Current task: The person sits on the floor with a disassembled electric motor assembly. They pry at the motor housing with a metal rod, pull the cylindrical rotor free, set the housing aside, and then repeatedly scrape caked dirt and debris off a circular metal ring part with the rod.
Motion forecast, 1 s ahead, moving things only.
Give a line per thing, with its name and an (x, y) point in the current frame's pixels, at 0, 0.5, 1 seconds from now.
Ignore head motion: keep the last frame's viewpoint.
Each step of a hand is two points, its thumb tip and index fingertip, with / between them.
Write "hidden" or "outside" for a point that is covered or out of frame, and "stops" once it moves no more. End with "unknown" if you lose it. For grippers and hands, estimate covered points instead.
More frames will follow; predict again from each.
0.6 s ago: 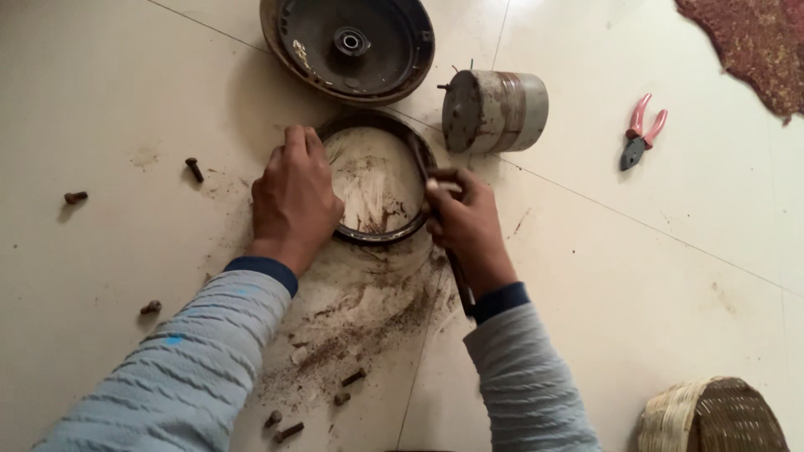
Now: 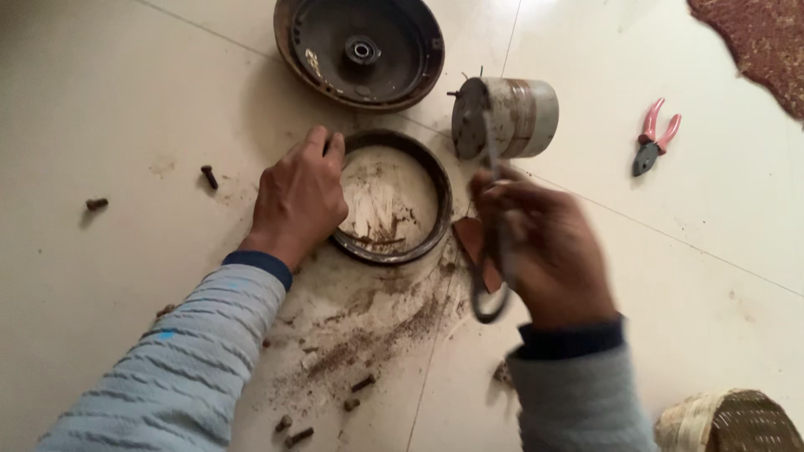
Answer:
dark metal rod with hooked end: (496, 207) (424, 205) (411, 211)
left hand: (326, 175)/(334, 137) (337, 171)/(313, 141) (335, 163)/(331, 149)
right hand: (514, 174)/(495, 155) (430, 229)/(419, 215) (425, 227)/(419, 210)

